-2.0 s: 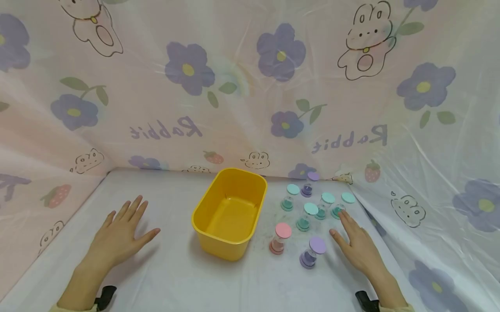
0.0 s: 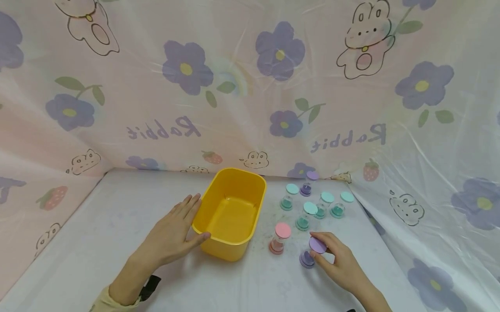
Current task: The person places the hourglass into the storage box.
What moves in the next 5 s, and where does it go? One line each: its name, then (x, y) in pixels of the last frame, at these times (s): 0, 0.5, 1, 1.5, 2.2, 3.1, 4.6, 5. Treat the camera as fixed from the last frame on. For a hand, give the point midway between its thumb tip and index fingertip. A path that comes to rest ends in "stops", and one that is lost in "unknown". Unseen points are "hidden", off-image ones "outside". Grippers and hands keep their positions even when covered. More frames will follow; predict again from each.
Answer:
purple hourglass: (312, 252) (313, 243) (307, 219) (289, 198) (258, 180) (234, 183) (230, 194) (229, 194)
right hand: (313, 245) (316, 237) (311, 212) (291, 190) (258, 172) (232, 178) (227, 188) (229, 185)

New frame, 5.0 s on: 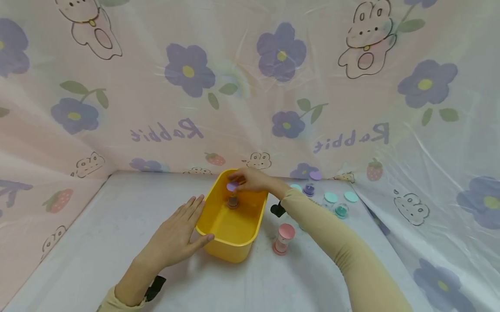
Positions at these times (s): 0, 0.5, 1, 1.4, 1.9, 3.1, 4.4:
right hand: (232, 186) (244, 178) (267, 179) (285, 191) (285, 214) (283, 233) (285, 221)

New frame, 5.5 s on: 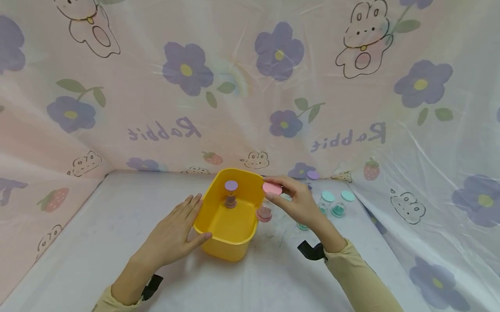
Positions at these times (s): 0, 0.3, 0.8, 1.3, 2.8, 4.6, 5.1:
pink hourglass: (268, 202) (256, 197) (238, 199) (232, 203) (224, 205) stops
right hand: (266, 190) (254, 186) (236, 194) (229, 199) (222, 200) (274, 184) (307, 191)

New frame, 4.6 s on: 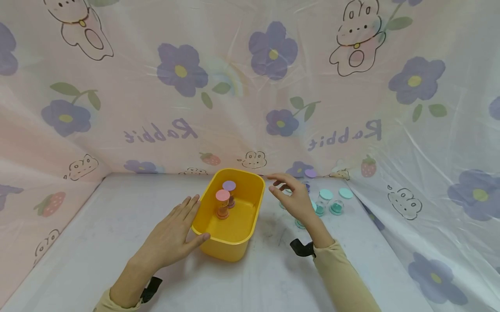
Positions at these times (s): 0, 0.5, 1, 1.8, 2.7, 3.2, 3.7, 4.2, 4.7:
teal hourglass: (303, 218) (303, 218) (303, 218) (305, 214) (299, 208) (292, 202) (279, 198) (263, 199) (247, 201)
right hand: (271, 183) (303, 190) (309, 201) (309, 206) (302, 200) (295, 192) (282, 187) (265, 188) (248, 191)

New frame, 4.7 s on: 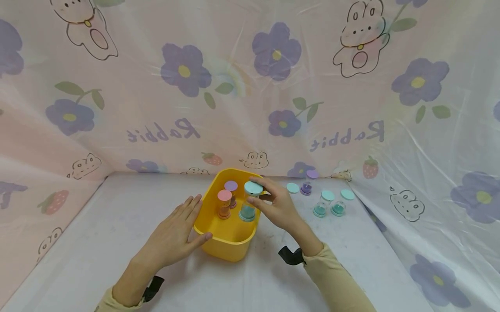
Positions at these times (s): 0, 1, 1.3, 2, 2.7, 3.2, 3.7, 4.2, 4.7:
teal hourglass: (250, 201) (225, 212) (223, 213) (217, 217) stops
right hand: (250, 191) (222, 208) (219, 210) (215, 215) (215, 212) (226, 200) (255, 186) (287, 181) (296, 182)

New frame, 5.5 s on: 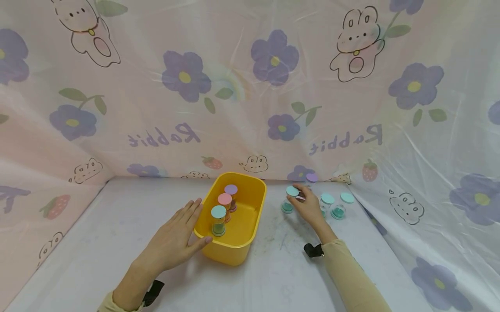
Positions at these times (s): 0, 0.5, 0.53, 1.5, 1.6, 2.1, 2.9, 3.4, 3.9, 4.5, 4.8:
teal hourglass: (290, 199) (291, 201) (291, 201) (293, 195) (292, 194) (284, 192) (259, 194) (241, 208) (226, 222) (217, 231) (214, 234)
right hand: (293, 191) (294, 193) (295, 193) (298, 186) (297, 186) (289, 183) (263, 183) (240, 200) (224, 218) (215, 232) (212, 235)

